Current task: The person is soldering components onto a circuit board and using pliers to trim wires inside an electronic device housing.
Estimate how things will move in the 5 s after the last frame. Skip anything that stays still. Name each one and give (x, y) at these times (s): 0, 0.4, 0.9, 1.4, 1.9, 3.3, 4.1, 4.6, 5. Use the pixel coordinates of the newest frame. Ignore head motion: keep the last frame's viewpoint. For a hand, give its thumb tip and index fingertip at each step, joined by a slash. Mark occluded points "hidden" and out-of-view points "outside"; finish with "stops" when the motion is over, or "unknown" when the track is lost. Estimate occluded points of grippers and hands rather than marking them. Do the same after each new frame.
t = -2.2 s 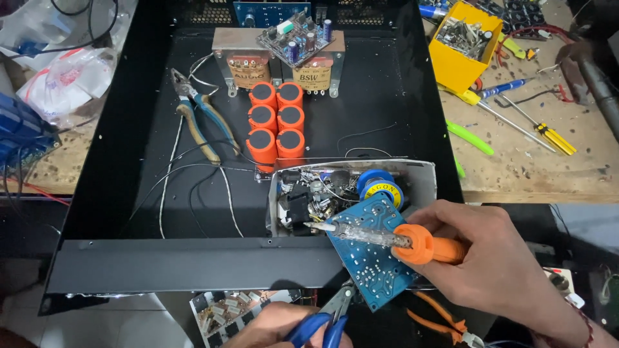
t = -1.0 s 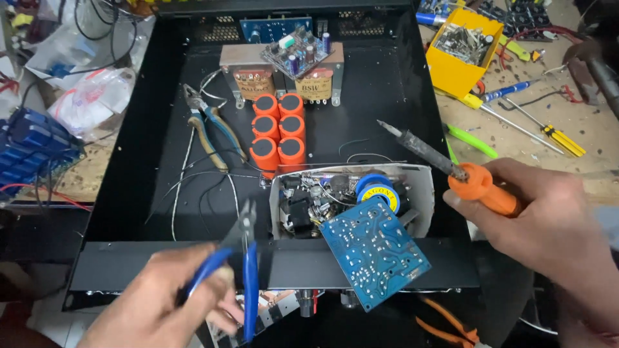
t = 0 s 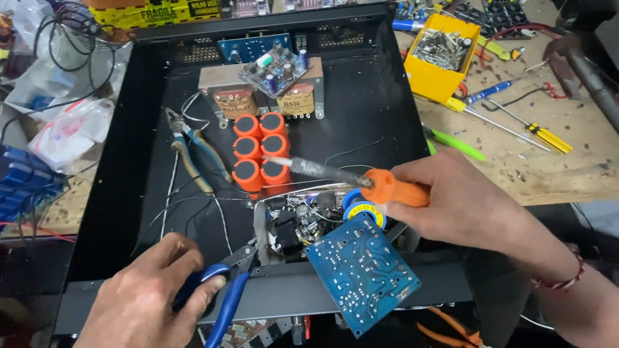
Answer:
orange soldering iron: (377, 186) (374, 190) (368, 191) (364, 193) (375, 183) (594, 109) (542, 122) (510, 115) (427, 83)
blue solder spool with yellow label: (364, 210) (364, 210) (364, 210) (364, 210) (364, 210) (452, 172) (432, 186) (411, 193) (359, 182)
strand of solder wire: hidden hidden hidden hidden hidden (420, 213) (388, 231) (386, 246) (337, 268)
left hand: (220, 282)/(201, 274) (276, 313)/(233, 242) outside/(330, 237) (386, 344)/(327, 230) (375, 330)/(318, 228) (375, 324)/(312, 227) outside/(316, 250) outside/(306, 240) (322, 266)/(336, 250)
right hand: (381, 205)/(411, 214) (384, 210)/(402, 215) (382, 212)/(403, 220) (382, 212)/(395, 218) (386, 207)/(407, 217) (487, 159)/(483, 152) (460, 169)/(461, 161) (440, 177)/(430, 170) (383, 161)/(376, 158)

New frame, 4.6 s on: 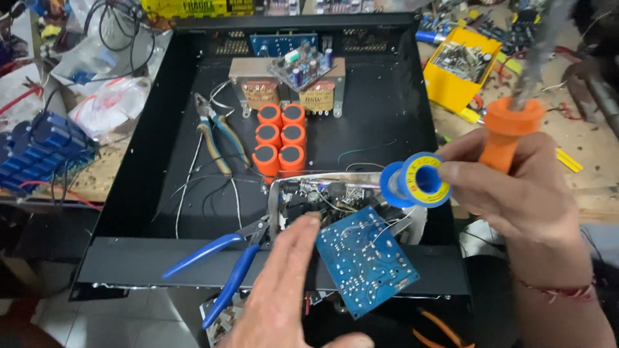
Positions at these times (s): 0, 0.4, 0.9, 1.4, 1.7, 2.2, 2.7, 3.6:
orange soldering iron: (513, 114) (439, 77) (342, 91) (428, 168) (483, 268) (476, 284) (476, 230) (458, 217)
blue-handled flush cutters: (235, 250) (235, 250) (235, 250) (235, 250) (235, 250) (235, 250) (241, 246) (244, 268)
blue solder spool with yellow label: (416, 181) (370, 161) (322, 151) (305, 157) stops
strand of solder wire: (389, 227) (344, 229) (285, 248) (287, 272) (301, 281) (315, 281) (242, 235) hidden
left hand: (366, 326)/(316, 215) (331, 224)/(344, 215) (265, 246)/(287, 227) (275, 273)/(280, 250) (293, 281)/(296, 264) (303, 281)/(301, 265) (227, 237)/(232, 216) (235, 302)/(223, 255)
right hand: (444, 167)/(436, 161) (393, 144)/(387, 141) (337, 139)/(337, 136) (431, 200)/(426, 177) (502, 282)/(489, 234) (499, 304)/(482, 256) (491, 246)/(483, 216) (461, 239)/(468, 208)

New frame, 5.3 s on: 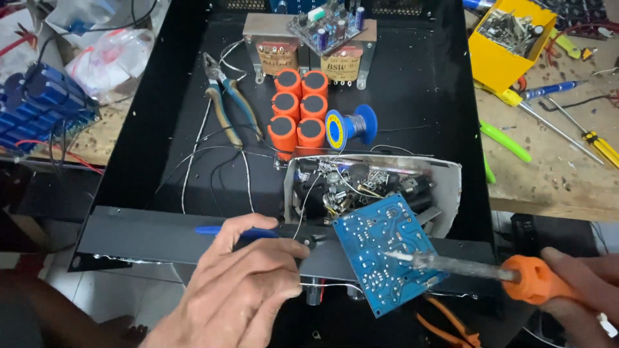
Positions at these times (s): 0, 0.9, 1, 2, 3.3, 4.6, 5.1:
orange soldering iron: (524, 278) (507, 296) (505, 295) (500, 292) (501, 291) (497, 289) (495, 289)
left hand: (293, 278)/(295, 291) (304, 285)/(302, 295) (307, 287)/(298, 296) (312, 291)/(300, 297) (308, 293)/(302, 298) stops
right hand: (552, 304)/(548, 248) (533, 320)/(524, 268) (532, 320)/(523, 266) (527, 323)/(514, 265) (530, 316)/(518, 261) (527, 317)/(513, 263) (525, 318)/(511, 262)

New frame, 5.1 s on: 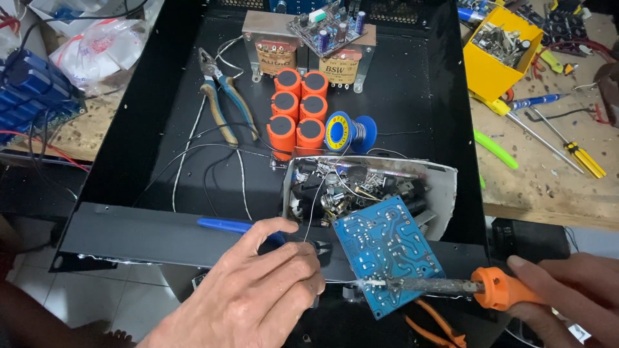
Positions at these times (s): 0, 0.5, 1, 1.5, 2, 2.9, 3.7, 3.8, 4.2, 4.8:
orange soldering iron: (489, 288) (489, 288) (490, 288) (494, 287) (500, 274) (459, 241) (497, 227) (500, 228) (501, 235) (500, 234)
blue-handled flush cutters: (272, 236) (272, 236) (272, 236) (272, 236) (272, 236) (268, 250) (264, 298) (264, 299) (255, 301) (258, 299)
strand of solder wire: (336, 282) (337, 283) (340, 284) (343, 284) (318, 220) hidden hidden hidden hidden hidden
left hand: (320, 290)/(314, 298) (325, 290)/(317, 298) (328, 289)/(321, 297) (332, 288)/(323, 296) (316, 247)/(320, 259) (281, 286)/(278, 232) (286, 332)/(253, 302) (286, 329)/(249, 304) (276, 322)/(249, 297) (277, 318)/(249, 289)
right hand: (517, 316)/(505, 262) (515, 318)/(502, 263) (518, 317)/(507, 263) (520, 313)/(514, 260) (523, 297)/(523, 246) (471, 281)/(473, 244) (499, 262)/(507, 239) (501, 267)/(516, 237) (501, 274)/(523, 247) (501, 272)/(521, 244)

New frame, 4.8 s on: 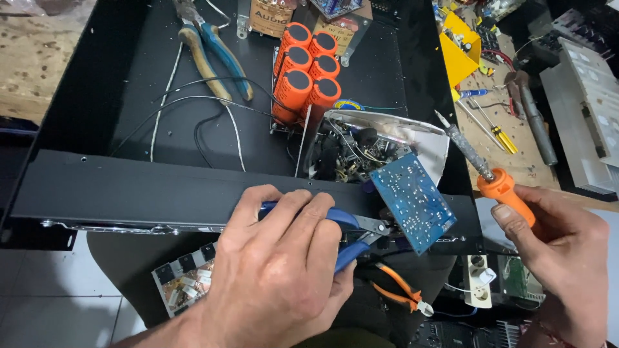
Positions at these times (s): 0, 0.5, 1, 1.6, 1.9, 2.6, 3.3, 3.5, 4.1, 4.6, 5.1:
orange soldering iron: (494, 183) (491, 186) (495, 188) (495, 190) (495, 190) (491, 189) (492, 189) (491, 192) (500, 224) (496, 230) (497, 230)
blue-handled flush cutters: (346, 237) (348, 236) (350, 236) (351, 237) (351, 235) (349, 232) (355, 230) (361, 231) (357, 238) stops
left hand: (350, 261)/(328, 232) (349, 252)/(324, 247) (351, 254)/(326, 244) (357, 249)/(330, 245) (354, 255)/(332, 240) (354, 252)/(331, 235) (355, 240)/(333, 242) (361, 238)/(332, 251) (370, 252)/(338, 239) (374, 246)/(339, 250) (368, 248)/(332, 253)
right hand: (497, 211)/(509, 189) (494, 214)/(508, 189) (496, 215)/(510, 188) (496, 214)/(512, 189) (496, 214)/(510, 190) (494, 216)/(511, 192) (494, 214)/(509, 192) (492, 217)/(509, 194) (521, 243)/(514, 194) (517, 243)/(509, 201) (520, 243)/(510, 201)

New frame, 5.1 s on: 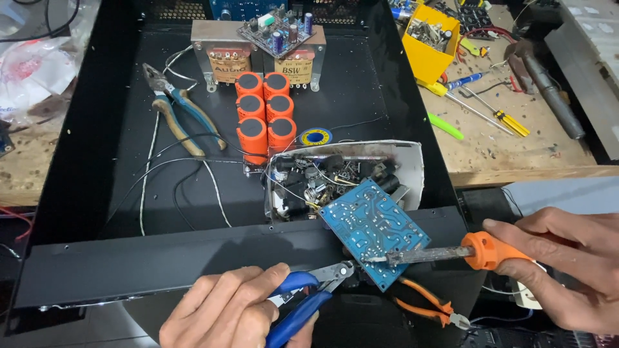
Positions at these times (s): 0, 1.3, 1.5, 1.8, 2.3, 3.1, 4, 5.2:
orange soldering iron: (479, 250) (477, 249) (479, 247) (479, 246) (482, 246) (482, 245) (496, 213) (423, 192)
left hand: (314, 302)/(277, 313) (323, 301)/(279, 311) (321, 300)/(278, 308) (321, 302)/(275, 313) (327, 302)/(278, 313) (327, 300)/(281, 307) (327, 298)/(280, 309) (310, 297)/(281, 310)
right hand: (507, 263)/(488, 216) (504, 263)/(485, 215) (502, 262)/(487, 213) (503, 260)/(487, 212) (505, 259)/(492, 212) (504, 259)/(490, 213) (510, 235)/(505, 194) (420, 228)/(416, 235)

